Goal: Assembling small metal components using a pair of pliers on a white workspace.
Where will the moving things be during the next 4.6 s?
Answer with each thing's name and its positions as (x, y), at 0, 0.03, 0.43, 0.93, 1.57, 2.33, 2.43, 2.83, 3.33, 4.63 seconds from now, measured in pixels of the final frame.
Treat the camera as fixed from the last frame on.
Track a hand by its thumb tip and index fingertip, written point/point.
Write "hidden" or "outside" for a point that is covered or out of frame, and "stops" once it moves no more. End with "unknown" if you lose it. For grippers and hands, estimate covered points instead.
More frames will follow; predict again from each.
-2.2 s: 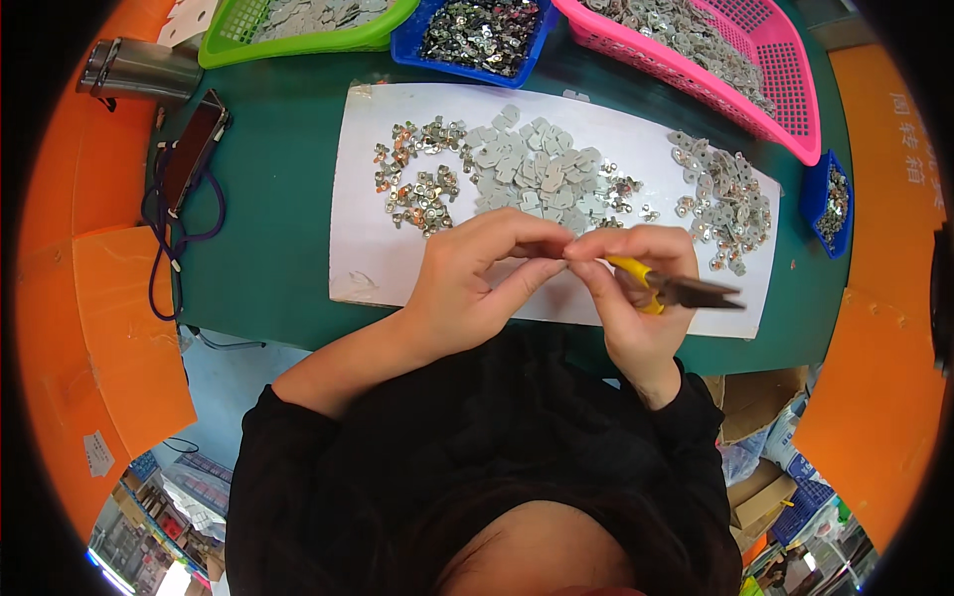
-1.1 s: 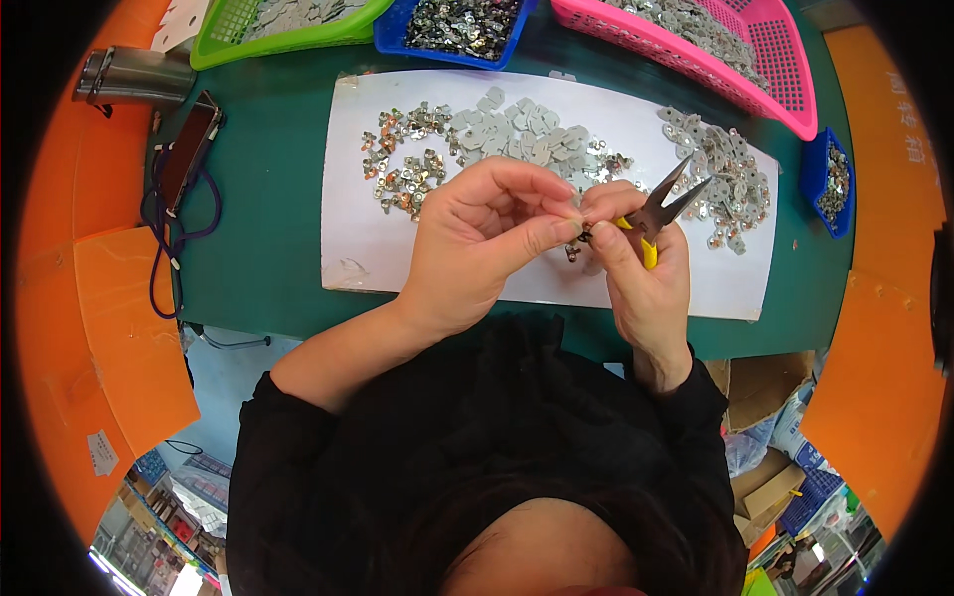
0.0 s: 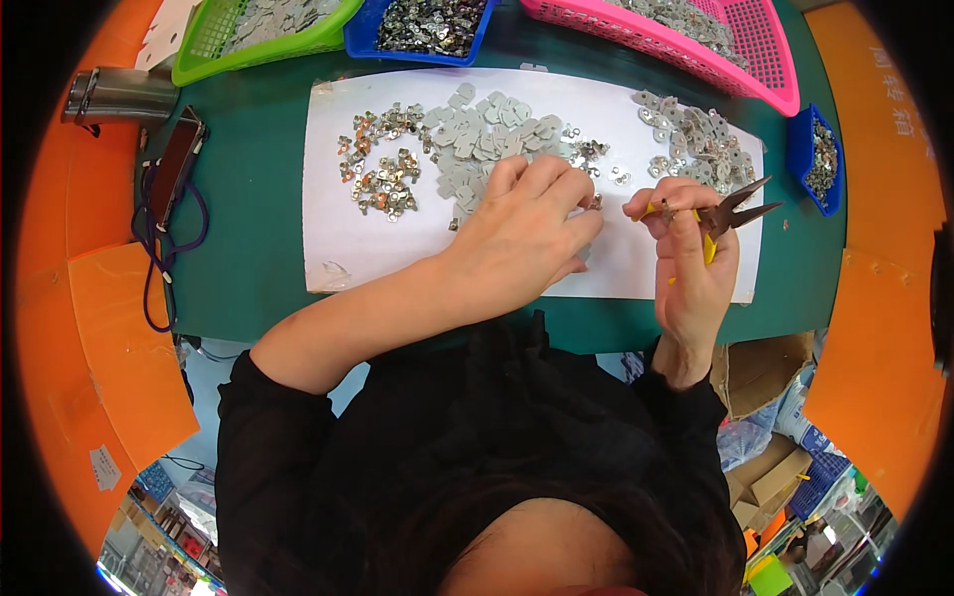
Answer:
yellow-handled needle-nose pliers: (715, 221) (715, 221) (661, 206) (629, 176) (644, 245) (603, 229) (597, 226) (581, 224) (570, 237) (557, 259)
small flat grey plate: hidden hidden (572, 178) (555, 176) (557, 228) (530, 231) (519, 224) (511, 213) (510, 222) (503, 234)
small shiny metal clip: (663, 209) (662, 209) (594, 190) (564, 179) (561, 223) (535, 224) (525, 218) (517, 207) (517, 225) (504, 240)
left hand: (573, 262)/(590, 231) (573, 262)/(591, 233) (549, 172)/(564, 162) (529, 196)/(544, 164) (548, 234)/(560, 202) (502, 224)/(532, 202) (503, 222)/(528, 198) (490, 206)/(510, 191) (499, 222)/(511, 212) (482, 229)/(487, 230)
right hand: (686, 208)/(673, 200) (679, 210)/(668, 203) (607, 197)/(616, 190) (576, 175)/(573, 179) (564, 235)/(584, 216) (569, 258)/(600, 202) (566, 251)/(598, 197) (551, 243)/(585, 201) (542, 259)/(567, 224) (558, 250)/(574, 316)

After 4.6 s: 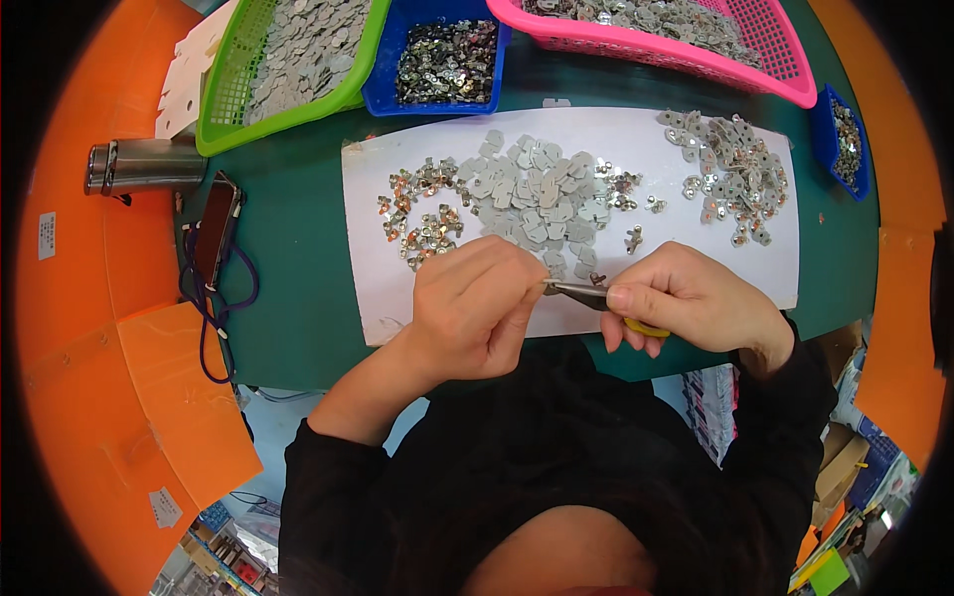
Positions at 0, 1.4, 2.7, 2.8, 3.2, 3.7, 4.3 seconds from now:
yellow-handled needle-nose pliers: (602, 299) (627, 284) (622, 290) (617, 292) (616, 300) (721, 225) (703, 249)
small flat grey plate: (549, 282) (560, 285) (558, 289) (555, 293) (556, 302) hidden hidden
left hand: (528, 278)/(533, 280) (543, 276)/(542, 287) (550, 279)/(547, 298) (546, 282)/(545, 299) (549, 302)/(542, 306) (583, 307)/(574, 313) (516, 230)/(530, 239)
right hand: (602, 294)/(623, 351) (635, 307)/(662, 284) (623, 305)/(658, 288) (619, 309)/(657, 293) (623, 320)/(647, 286) (723, 232)/(721, 210) (695, 256)/(694, 230)

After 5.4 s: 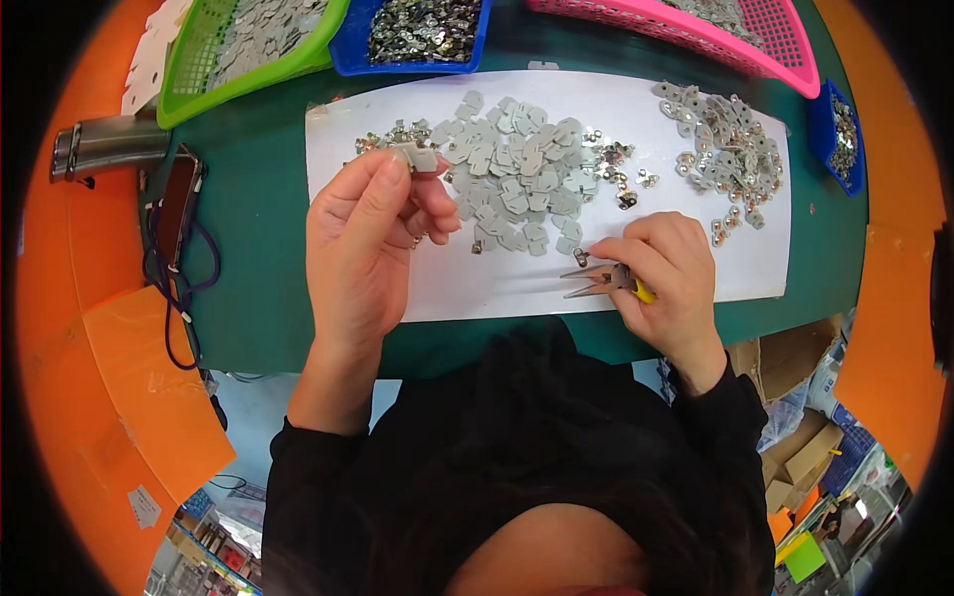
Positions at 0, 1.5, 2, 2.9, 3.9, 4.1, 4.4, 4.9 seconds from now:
yellow-handled needle-nose pliers: (619, 277) (579, 330) (680, 281) (654, 275) (580, 268) (563, 245) (517, 248) (555, 313)
small flat grey plate: (419, 156) (445, 201) (597, 237) (587, 232) (496, 237) (456, 242) (401, 259) (475, 279)
small shiny metal clip: (581, 256) hidden (606, 225) (589, 222) (506, 248) (460, 251) (410, 256) (484, 277)
left hand: (385, 168)/(434, 167) (418, 208)/(463, 221) (565, 225)/(592, 269) (563, 234)/(588, 244) (485, 248)/(510, 232) (434, 252)/(462, 233) (389, 262)/(407, 240) (479, 280)/(482, 258)
right hand: (610, 275)/(610, 249) (549, 302)/(536, 298) (603, 231)/(609, 224) (593, 236)/(598, 227) (532, 238)/(532, 230) (521, 219)/(514, 209) (492, 242)/(472, 214) (497, 285)/(495, 266)

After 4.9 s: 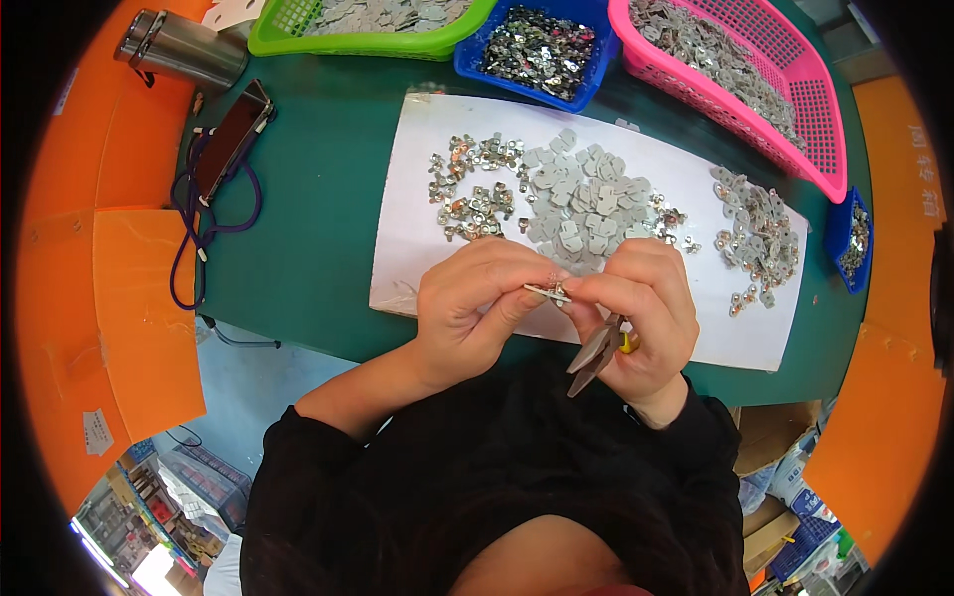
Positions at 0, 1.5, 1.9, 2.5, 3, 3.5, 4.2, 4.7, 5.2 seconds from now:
yellow-handled needle-nose pliers: (611, 337) (630, 296) (625, 296) (609, 317) (614, 316) (605, 303) (612, 291) stops
small flat grey plate: (546, 292) (552, 299) (549, 297) (553, 267) (558, 272) (555, 257) (558, 254) stops
left hand: (546, 294)/(555, 275) (560, 289)/(558, 271) (561, 293)/(552, 273) (551, 269)/(559, 281) (558, 275)/(566, 284) (552, 258)/(556, 273) (560, 258)/(561, 275) stops
right hand: (560, 303)/(574, 284) (621, 306)/(652, 252) (619, 310)/(648, 253) (620, 307)/(608, 356) (626, 294)/(612, 372) (621, 312)/(625, 319) (615, 301)/(625, 309) (611, 304)/(628, 313) (608, 306)/(631, 312)

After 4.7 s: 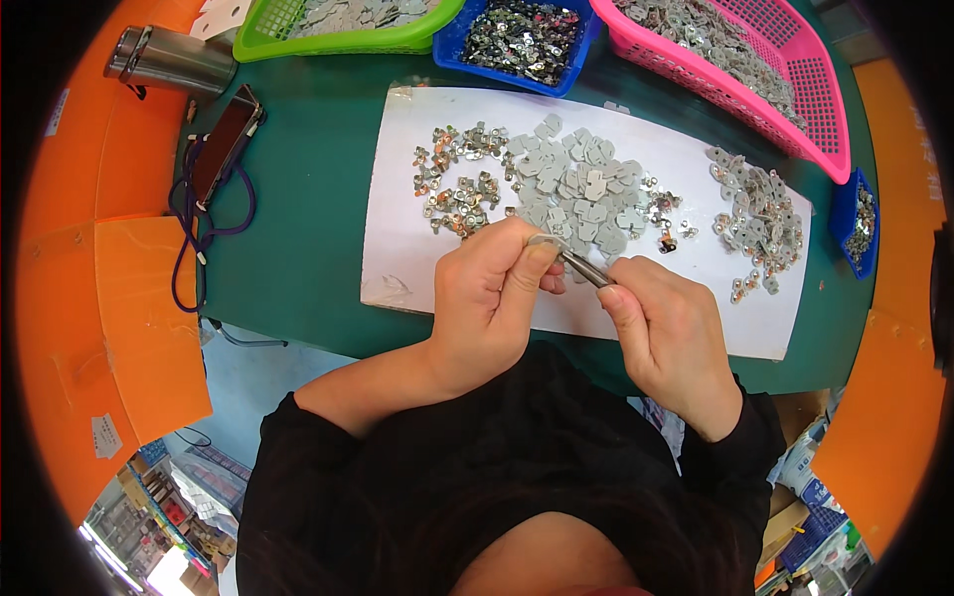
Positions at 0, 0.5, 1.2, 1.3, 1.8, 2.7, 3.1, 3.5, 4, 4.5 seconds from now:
yellow-handled needle-nose pliers: (602, 280) (601, 280) (597, 286) (597, 287) (622, 302) (648, 255) (648, 254) (647, 252) (680, 305) (636, 313)
small flat grey plate: (546, 241) (547, 241) (539, 241) (542, 241) (566, 280) hidden hidden hidden hidden hidden
small flat grey plate: hidden hidden hidden hidden hidden hidden hidden (594, 258) (485, 211) (551, 241)
left hand: (542, 245)/(546, 268) (546, 245)/(551, 273) (542, 247)/(554, 271) (543, 247)/(555, 272) (561, 274)/(562, 281) (464, 198)/(460, 186) (455, 193)/(448, 192) (556, 270)/(567, 224) (471, 207)/(483, 187) (539, 238)/(546, 213)
right hand: (601, 292)/(619, 301) (597, 295)/(622, 300) (602, 290)/(610, 307) (599, 293)/(611, 306) (618, 308)/(645, 302) (632, 259)/(646, 237) (635, 255)/(639, 236) (621, 252)/(616, 249) (665, 302)/(666, 283) (648, 317)/(639, 291)

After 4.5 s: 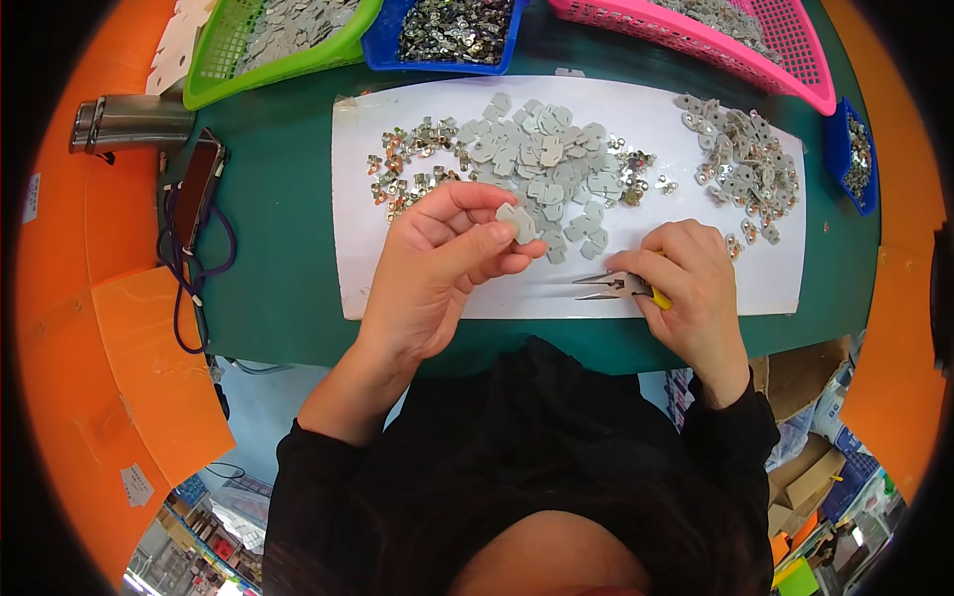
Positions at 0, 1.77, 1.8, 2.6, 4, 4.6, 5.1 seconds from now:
yellow-handled needle-nose pliers: (628, 285) (639, 235) (638, 235) (637, 227) (635, 235) (639, 256) (649, 270)
small flat grey plate: (516, 223) (572, 230) (574, 232) (575, 234) (570, 251) (574, 254) (576, 270)
small shiny metal clip: hidden (583, 228) (583, 229) hidden hidden (577, 256) (574, 277)
left hand: (502, 223)/(507, 195) (551, 249)/(548, 228) (552, 250)/(550, 231) (559, 249)/(556, 234) (552, 248)/(571, 259) (560, 259)/(576, 252) (559, 283)/(560, 273)
right hand: (642, 286)/(625, 260) (597, 239)/(610, 228) (595, 239)/(606, 230) (593, 232)/(603, 236) (570, 255)/(591, 238) (577, 265)/(592, 241) (586, 276)/(597, 257)

